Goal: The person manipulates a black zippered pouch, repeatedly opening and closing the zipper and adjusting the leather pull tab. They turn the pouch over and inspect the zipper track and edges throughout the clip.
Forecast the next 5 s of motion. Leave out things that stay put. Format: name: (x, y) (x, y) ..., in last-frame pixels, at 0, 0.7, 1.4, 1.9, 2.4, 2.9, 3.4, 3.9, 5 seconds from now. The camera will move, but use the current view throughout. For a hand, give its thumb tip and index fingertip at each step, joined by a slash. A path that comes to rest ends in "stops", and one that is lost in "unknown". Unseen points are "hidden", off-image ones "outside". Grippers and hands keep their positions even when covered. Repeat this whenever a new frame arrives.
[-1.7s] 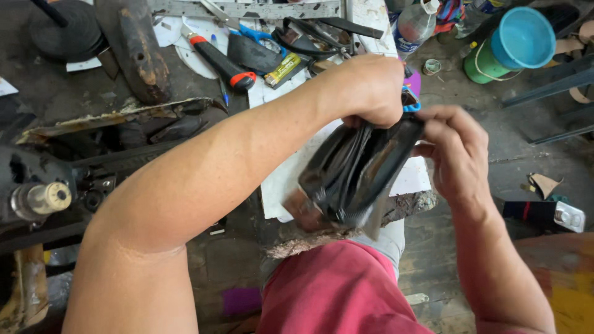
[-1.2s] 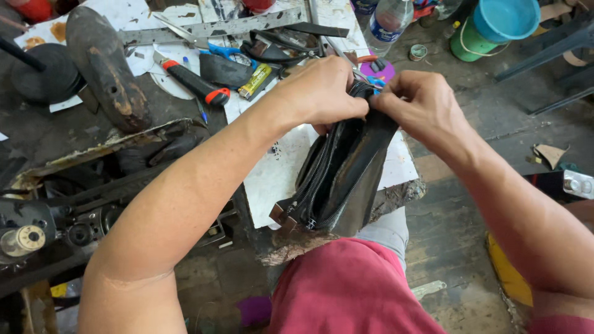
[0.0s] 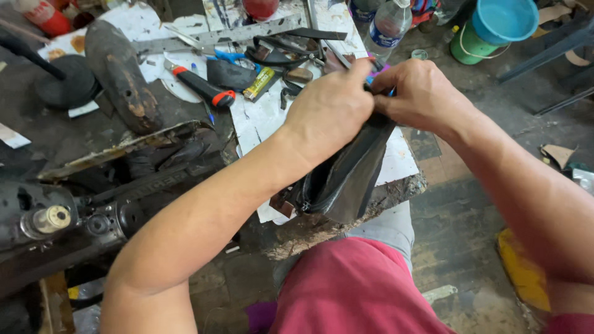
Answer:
black zippered leather pouch: (343, 165) (345, 165) (347, 170) (350, 159) (354, 156) (350, 162) (378, 154) (374, 144) (363, 145)
left hand: (355, 101)/(356, 96) (337, 115)/(343, 124) (347, 119)/(353, 123) (341, 158)/(340, 97) (313, 194)/(296, 166) (353, 180)/(310, 138) (365, 174)/(328, 142) (346, 179)/(304, 150) (299, 182)/(274, 167)
right hand: (381, 101)/(377, 105) (378, 101)/(372, 99) (371, 95)/(377, 97) (376, 102)/(380, 97) (387, 96)/(402, 84) (341, 195)/(343, 174) (371, 193)/(372, 166) (341, 197)/(346, 192) (302, 197)/(312, 203)

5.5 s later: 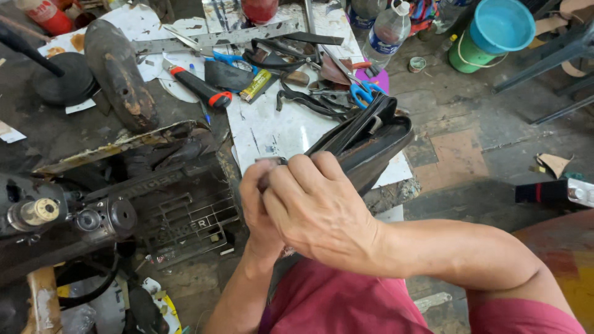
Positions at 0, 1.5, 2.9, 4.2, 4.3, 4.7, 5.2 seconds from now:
black zippered leather pouch: (357, 150) (284, 167) (321, 176) (290, 190) (291, 189) (295, 184) (282, 186)
left hand: (278, 178)/(270, 168) (229, 198)/(182, 141) (315, 179)/(304, 153) (330, 176)/(320, 176) (331, 173)/(319, 173) (331, 184)/(313, 167) (314, 177)/(295, 178)
right hand: (273, 193)/(280, 194) (360, 117)/(359, 100) (341, 145)/(334, 148) (359, 176)/(363, 182) (357, 172)/(361, 179) (342, 167)/(329, 168) (341, 205)/(336, 143)

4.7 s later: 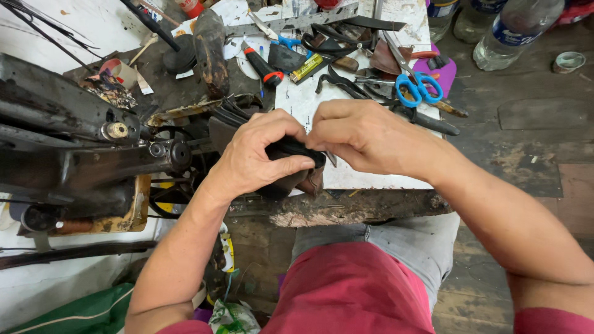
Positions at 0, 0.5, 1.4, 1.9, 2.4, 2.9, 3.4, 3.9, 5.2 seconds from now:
black zippered leather pouch: (274, 153) (261, 152) (262, 163) (277, 132) (297, 127) (295, 138) (295, 143) (295, 140) (296, 137)
left hand: (313, 163)/(304, 145) (289, 150)/(276, 149) (257, 162)/(259, 160) (310, 169)/(320, 159) (339, 148)/(327, 168) (344, 147)/(350, 147) (343, 151)/(349, 149) (339, 147)/(344, 147) (336, 144)/(342, 145)
right hand: (314, 146)/(307, 146) (323, 186)/(336, 127) (311, 167)/(319, 149) (342, 161)/(360, 149) (345, 154)/(360, 150) (348, 152)/(353, 147) (347, 157)/(355, 153) (352, 164)/(356, 148) (360, 149)/(354, 153)

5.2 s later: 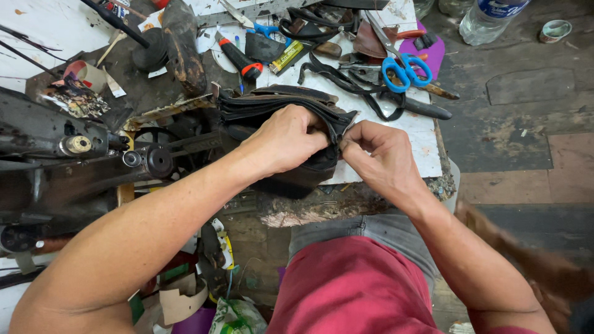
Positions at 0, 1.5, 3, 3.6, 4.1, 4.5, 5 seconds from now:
black zippered leather pouch: (278, 135) (279, 132) (273, 115) (270, 111) (268, 106) (275, 92) (278, 93)
left hand: (321, 139)/(328, 138) (323, 129)/(321, 137) (326, 137)/(322, 131) (320, 138)/(314, 129) (318, 158)/(315, 143) (313, 148)/(319, 125) (323, 147)/(322, 132)
right hand: (347, 143)/(340, 147) (347, 141)/(340, 144) (326, 128)/(328, 123) (315, 127)/(318, 84) (319, 141)/(329, 119) (335, 126)/(346, 109) (341, 135)/(351, 114)

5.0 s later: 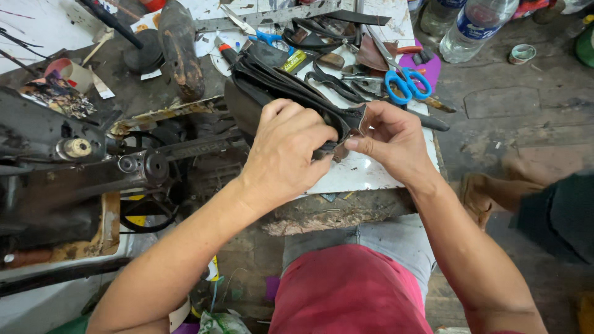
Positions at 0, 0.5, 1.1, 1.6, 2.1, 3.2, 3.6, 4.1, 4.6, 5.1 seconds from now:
black zippered leather pouch: (288, 102) (277, 104) (291, 123) (289, 128) (291, 132) (284, 133) (283, 130) (297, 143) (300, 127) (290, 109)
left hand: (334, 156)/(334, 141) (303, 166)/(306, 158) (329, 161)/(336, 160) (323, 177)/(318, 175) (346, 173)/(335, 178) (333, 169)/(314, 179) (327, 164)/(313, 172) (325, 148)/(328, 153) (324, 145)/(323, 148) (307, 154)/(300, 121)
right hand: (348, 144)/(357, 125) (330, 173)/(336, 123) (366, 152)/(364, 132) (368, 179)/(366, 140) (361, 161)/(353, 150) (359, 158)/(350, 149) (365, 159)/(356, 145) (368, 155)/(373, 118) (374, 134)/(367, 101) outside

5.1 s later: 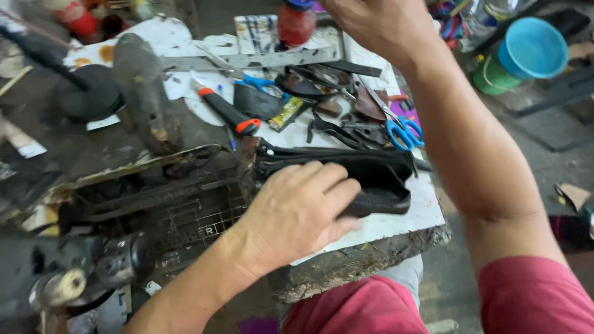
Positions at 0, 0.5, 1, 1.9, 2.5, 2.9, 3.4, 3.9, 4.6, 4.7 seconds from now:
left hand: (360, 226)/(350, 193) (388, 176)/(390, 181) (393, 170)/(383, 173) (393, 172)/(380, 174) (394, 167)/(381, 170) (398, 168)/(384, 172) (396, 177)/(383, 177) (393, 168)/(384, 176) (388, 177)/(379, 183) (392, 174)/(381, 181)
right hand: (331, 3)/(355, 15) (432, 190)/(435, 189) (420, 183)/(418, 176) (460, 173)/(460, 173) (412, 182)/(419, 175) (412, 172)/(431, 185) (569, 114)/(569, 126) (426, 189)/(427, 180) (446, 151)/(461, 168) (488, 149)/(481, 154)

